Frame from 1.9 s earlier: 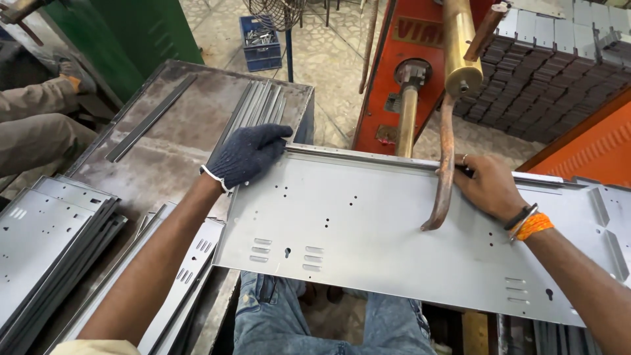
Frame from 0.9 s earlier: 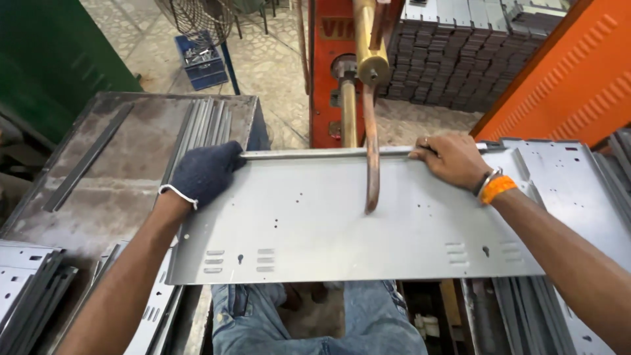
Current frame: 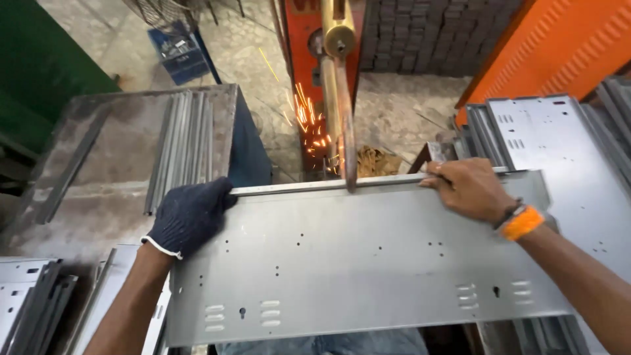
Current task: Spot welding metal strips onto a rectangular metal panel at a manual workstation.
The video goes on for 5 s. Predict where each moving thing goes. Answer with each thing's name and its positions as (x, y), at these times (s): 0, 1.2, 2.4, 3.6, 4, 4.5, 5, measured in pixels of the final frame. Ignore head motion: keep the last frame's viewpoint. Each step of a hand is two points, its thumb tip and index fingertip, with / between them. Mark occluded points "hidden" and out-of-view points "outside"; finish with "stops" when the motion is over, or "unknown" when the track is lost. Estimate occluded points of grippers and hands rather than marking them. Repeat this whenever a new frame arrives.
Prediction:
grey vented metal panel: (369, 254) (473, 240) (301, 252) (242, 262) (225, 272) (233, 268) (231, 273)
long metal guide bar: (367, 180) (454, 169) (291, 180) (235, 195) (219, 204) (226, 202) (218, 208)
narrow grey metal strip: (367, 185) (455, 174) (291, 185) (236, 200) (221, 209) (226, 208) (218, 213)
left hand: (229, 198)/(228, 189) (310, 165)/(299, 131) (176, 206)/(163, 199) (113, 235)/(100, 239) (90, 246)/(89, 251) (171, 224)/(158, 219) (267, 203)/(252, 204)
right hand: (426, 179)/(428, 171) (500, 176)/(521, 172) (397, 170)/(408, 165) (381, 166)/(380, 162) (373, 171)/(360, 167) (368, 170)/(363, 167) (361, 168)/(365, 170)

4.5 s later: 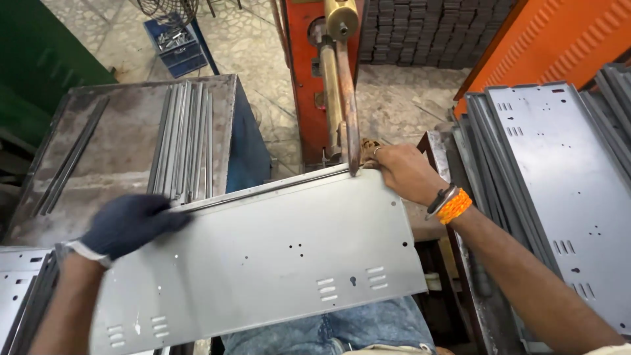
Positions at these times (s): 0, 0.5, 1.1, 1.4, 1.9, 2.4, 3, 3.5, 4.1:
grey vented metal panel: (248, 261) (252, 267) (240, 251) (283, 286) (350, 304) (334, 304) (181, 326) outside (176, 275)
long metal guide bar: (237, 195) (229, 201) (220, 192) (246, 210) (299, 226) (301, 233) (386, 235) (306, 258) (461, 272)
narrow grey metal strip: (238, 201) (234, 207) (225, 193) (269, 228) (337, 253) (330, 259) (113, 317) (110, 285) (110, 285)
left hand: (182, 216)/(168, 212) (278, 196)/(263, 197) (274, 194)/(253, 195) (293, 207)/(280, 205) (343, 242)/(324, 229) (342, 248)/(325, 229) (186, 245)/(187, 242) (141, 288)/(135, 282) (399, 258)/(403, 250)
right hand: (380, 165)/(374, 162) (372, 163)/(376, 165) (379, 169)/(378, 171) (387, 179)/(379, 177) (381, 245)/(381, 220) (357, 239)/(364, 217) (430, 258)/(437, 260) (338, 266)/(353, 271) (452, 272)/(462, 270)

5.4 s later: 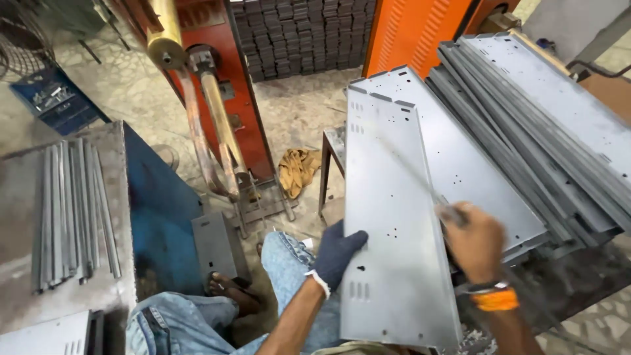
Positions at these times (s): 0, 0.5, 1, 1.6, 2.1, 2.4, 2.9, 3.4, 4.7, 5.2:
grey vented metal panel: (392, 212) (260, 214) (255, 205) (218, 215) (233, 201) (255, 181) (248, 184) (243, 196) (247, 191) (251, 187)
long metal guide bar: (449, 212) (352, 195) (386, 168) (217, 174) (251, 137) (266, 133) (260, 132) (249, 135) (253, 127) (252, 128)
left hand: (363, 235)/(366, 227) (224, 274)/(231, 256) (251, 276)/(256, 263) (218, 268)/(224, 250) (169, 271)/(175, 257) (122, 260)/(121, 259) (115, 265)/(113, 271) (157, 274)/(156, 262) (125, 251)/(123, 248) (89, 249)/(88, 248)
right hand: (434, 216)/(441, 214) (345, 220)/(339, 222) (390, 180)/(390, 174) (230, 168)/(233, 140) (261, 133)/(274, 133) (279, 136)/(288, 135) (275, 136)/(285, 136) (262, 137)/(269, 134) (258, 129)/(264, 126) (259, 130)/(265, 128)

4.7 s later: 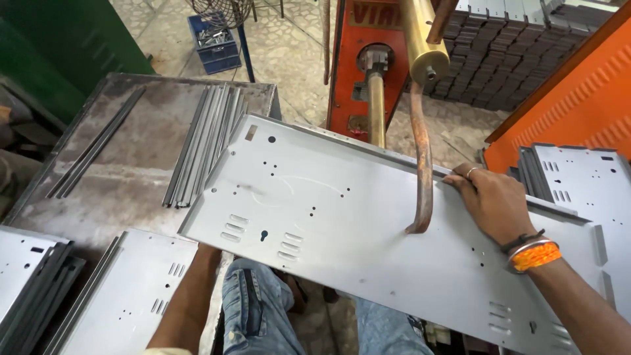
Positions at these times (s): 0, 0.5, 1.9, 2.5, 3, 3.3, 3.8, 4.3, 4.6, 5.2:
grey vented metal panel: (394, 227) (398, 225) (403, 221) (402, 224) (401, 231) (395, 241) (416, 249) (404, 247) (404, 244) (408, 249)
long metal guide bar: (444, 173) (439, 172) (449, 176) (449, 171) (434, 169) (428, 171) (439, 179) (421, 174) (417, 173) (412, 175)
narrow grey metal strip: hidden hidden hidden (210, 152) (210, 198) (356, 224) (438, 185) (421, 180) (417, 179) (412, 181)
left hand: (242, 215)/(239, 210) (217, 200)/(215, 198) (244, 217)/(234, 215) (208, 210)/(210, 210) (50, 236)/(63, 226) (211, 210)/(216, 205) (309, 176)/(296, 173) (255, 167)/(258, 157) (267, 171)/(265, 162) (269, 178)/(272, 156)
right hand: (452, 179)/(455, 176) (450, 179)/(453, 177) (467, 187)/(477, 186) (464, 182)/(470, 181) (445, 172)/(448, 171) (438, 171)/(446, 170) (446, 184)/(448, 175) (446, 180)/(444, 170) (437, 179)/(439, 168) (435, 178)/(434, 169)

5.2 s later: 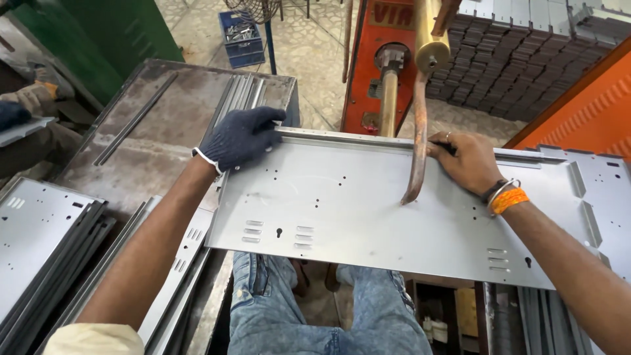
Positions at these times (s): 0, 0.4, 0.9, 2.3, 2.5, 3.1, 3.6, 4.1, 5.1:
grey vented metal panel: (399, 209) (394, 212) (409, 264) (495, 292) (530, 294) (510, 289) (374, 271) (338, 268) (290, 257)
long metal guide bar: (406, 142) (407, 149) (429, 190) (502, 215) (525, 214) (524, 207) (382, 193) (353, 197) (299, 185)
narrow grey metal strip: (406, 148) (406, 154) (428, 194) (501, 221) (524, 220) (522, 213) (380, 199) (351, 203) (298, 191)
left hand: (279, 136)/(284, 118) (277, 145)/(279, 137) (287, 185)/(284, 175) (365, 193)/(366, 173) (376, 187)/(383, 146) (383, 194)/(388, 165) (261, 187)/(253, 181) (372, 209)/(365, 200) (316, 199)/(302, 194)
right hand: (428, 149)/(430, 142) (427, 153)/(434, 153) (441, 198)/(451, 198) (503, 223)/(532, 230) (528, 220)/(563, 232) (522, 218)/(544, 217) (453, 203)/(465, 203) (426, 217)/(434, 216) (435, 212)/(437, 201)

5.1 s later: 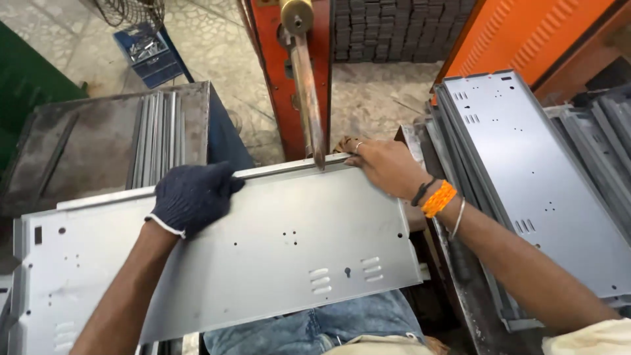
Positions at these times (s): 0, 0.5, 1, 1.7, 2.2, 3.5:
grey vented metal panel: (232, 248) (252, 232) (254, 227) (216, 246) (215, 254) (213, 266)
long metal guide bar: (217, 178) (237, 176) (239, 171) (212, 181) (208, 187) (207, 196)
narrow grey metal strip: (218, 184) (238, 181) (241, 176) (213, 186) (210, 192) (209, 201)
left hand: (241, 186)/(226, 187) (180, 193)/(182, 176) unknown
right hand: (353, 160)/(353, 150) (352, 155)/(346, 152) (347, 155)/(348, 152) (345, 160)/(326, 152) (352, 161)/(327, 142) (348, 165)/(336, 148)

